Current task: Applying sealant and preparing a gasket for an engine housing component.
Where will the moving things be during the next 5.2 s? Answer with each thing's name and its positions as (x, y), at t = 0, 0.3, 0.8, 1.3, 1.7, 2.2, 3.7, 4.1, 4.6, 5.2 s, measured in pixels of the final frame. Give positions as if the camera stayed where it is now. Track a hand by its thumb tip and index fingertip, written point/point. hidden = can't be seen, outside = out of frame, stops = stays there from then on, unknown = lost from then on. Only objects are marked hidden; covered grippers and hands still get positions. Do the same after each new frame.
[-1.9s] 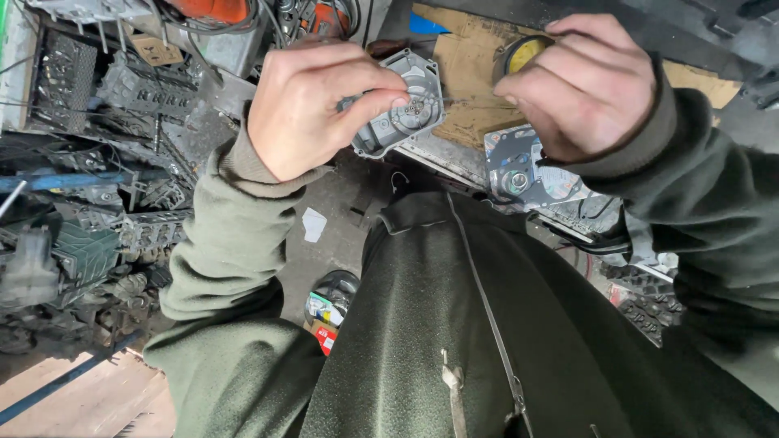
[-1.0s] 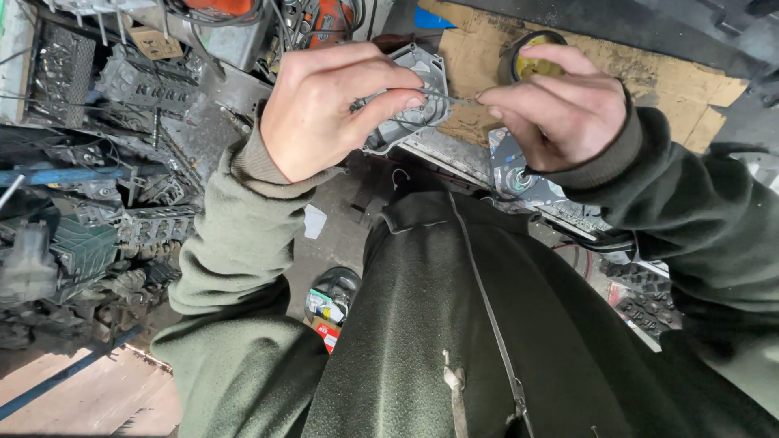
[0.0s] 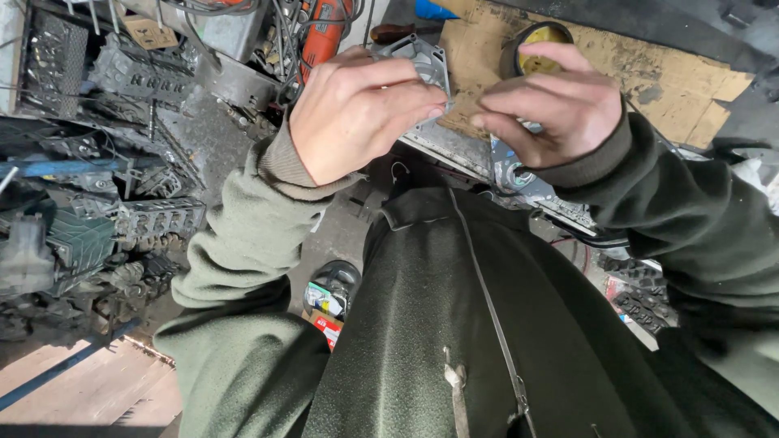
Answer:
thin dark grey gasket: (460, 112) (462, 122) (455, 117) (453, 104) (464, 119) (460, 122) (459, 131) (453, 131) (441, 139) (414, 108)
left hand: (426, 113)/(431, 103) (449, 133)/(439, 115) (433, 122)/(427, 104) (419, 115)/(418, 98) (438, 122)/(436, 108) (433, 132)/(437, 114) (438, 138)/(424, 131) (432, 147)/(424, 115) (421, 111)/(413, 105) (448, 167)/(423, 144)
right hand: (480, 120)/(492, 108) (477, 133)/(488, 125) (478, 129)/(477, 118) (501, 113)/(503, 105) (476, 128)/(490, 119) (485, 122)/(487, 112) (481, 135)/(488, 122) (479, 148)/(489, 139) (484, 140)/(480, 133) (457, 147)/(460, 147)

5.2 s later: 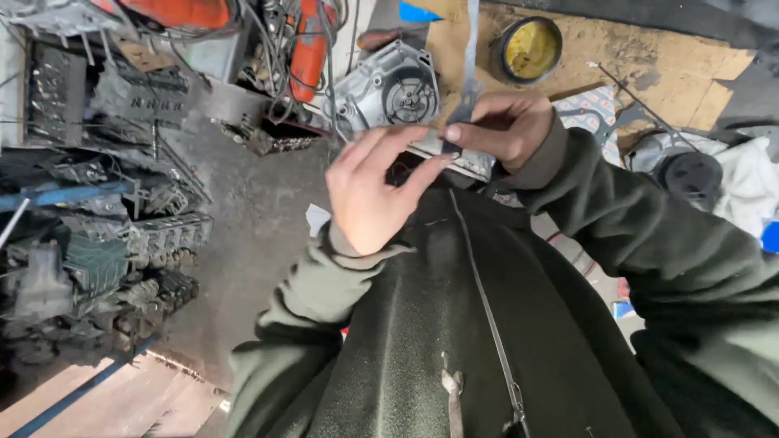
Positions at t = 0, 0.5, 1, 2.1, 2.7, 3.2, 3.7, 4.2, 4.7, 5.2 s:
thin dark grey gasket: (408, 91) (420, 97) (409, 122) (459, 95) (464, 97) (459, 103) (471, 116) (461, 104) (466, 81) (471, 72)
left hand: (444, 155)/(417, 131) (441, 171)/(433, 174) (425, 207)/(415, 202) (441, 107)/(448, 57) (438, 107)/(441, 95) (419, 101)/(421, 94) (450, 115)/(454, 99) (424, 108)/(424, 95) (426, 107)/(427, 81) (447, 95)/(434, 81)
right hand: (454, 132)/(458, 131) (468, 127)/(471, 132) (491, 104)/(492, 98) (488, 98)/(500, 95) (502, 114)/(488, 101) (500, 117)/(495, 109) (487, 122)/(489, 110) (494, 118)/(509, 109) (504, 85)/(507, 77) (501, 80)/(508, 79)

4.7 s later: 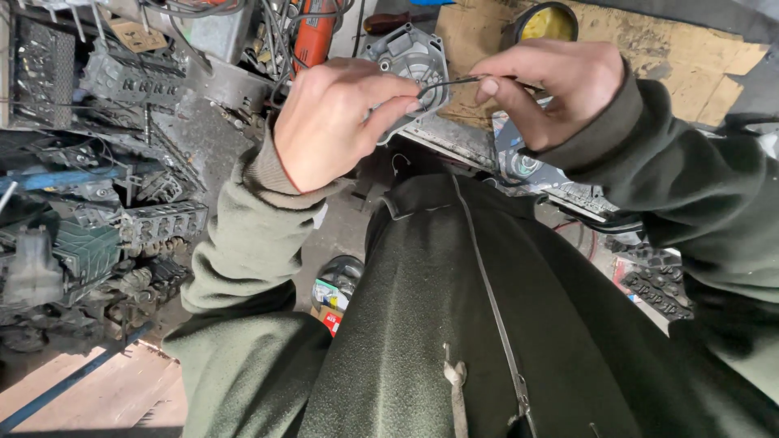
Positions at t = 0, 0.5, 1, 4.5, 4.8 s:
thin dark grey gasket: (448, 85) (452, 76) (448, 25) (473, 65) (473, 61)
left hand: (411, 112)/(410, 87) (429, 99)/(416, 86) (387, 49)/(382, 51) (419, 18)/(428, 10) (450, 42)/(453, 7)
right hand: (485, 88)/(487, 79) (481, 82)/(489, 81) (509, 62)/(511, 31) (523, 21)/(533, 11) (522, 30)/(515, 24)

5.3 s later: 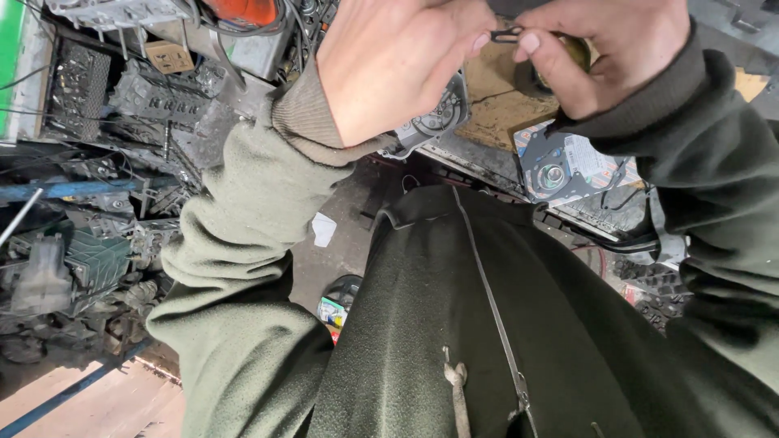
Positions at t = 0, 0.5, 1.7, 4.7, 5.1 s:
thin dark grey gasket: (502, 61) (502, 40) (481, 48) (447, 51) (448, 87)
left hand: (465, 41)/(475, 26) (474, 43)/(478, 25) (421, 23)/(431, 11) (418, 107)/(397, 70) (411, 130)/(447, 140)
right hand: (539, 43)/(541, 41) (546, 49)/(548, 38) (527, 33)/(523, 29) outside (479, 122)/(497, 31)

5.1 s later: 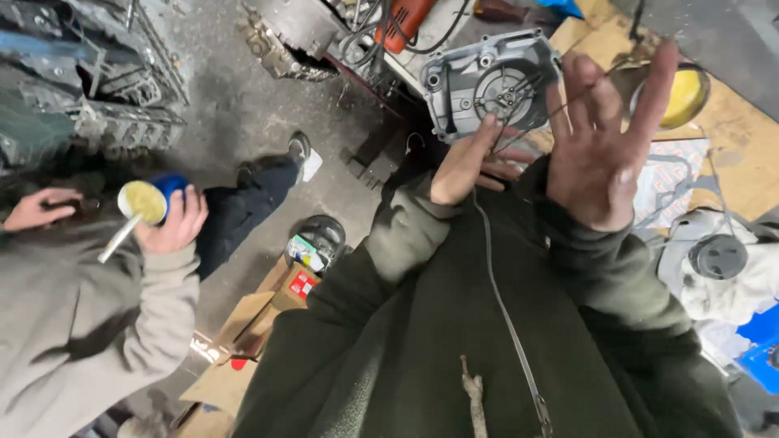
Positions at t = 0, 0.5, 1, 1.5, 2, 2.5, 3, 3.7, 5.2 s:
thin dark grey gasket: (572, 97) (549, 62) (547, 74) (529, 77) (522, 80) (527, 79) (524, 87) (530, 110) (530, 110)
left hand: (488, 120)/(512, 137) (487, 84)/(500, 67) (507, 47)/(512, 33) (469, 74)/(467, 45) (462, 70)/(458, 49) (460, 69)/(459, 60) (460, 74)/(459, 65) (474, 107)/(465, 90) (530, 141)/(534, 131)
right hand: (630, 164)/(668, 61) (577, 178)/(607, 147) (587, 78)/(606, 58) (587, 77)/(588, 62) (580, 76)/(583, 61) (574, 73)/(585, 50) (563, 69)/(572, 59) (656, 151)/(685, 129) (552, 189)/(567, 152)

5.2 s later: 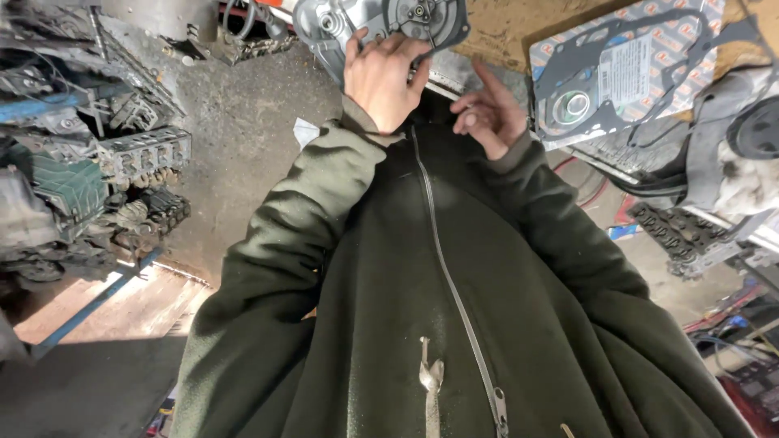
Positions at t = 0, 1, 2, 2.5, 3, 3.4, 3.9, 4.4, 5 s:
left hand: (424, 63)/(424, 50) (428, 61)/(425, 51) (441, 66)/(439, 54) (441, 66)/(435, 56) (439, 65)/(435, 55) (432, 68)/(432, 56) (414, 85)/(406, 59) (317, 132)/(310, 106) (316, 124)/(315, 105)
right hand: (471, 115)/(480, 61) (430, 107)/(449, 62) (463, 118)/(491, 76) (572, 49)/(591, 25) unknown

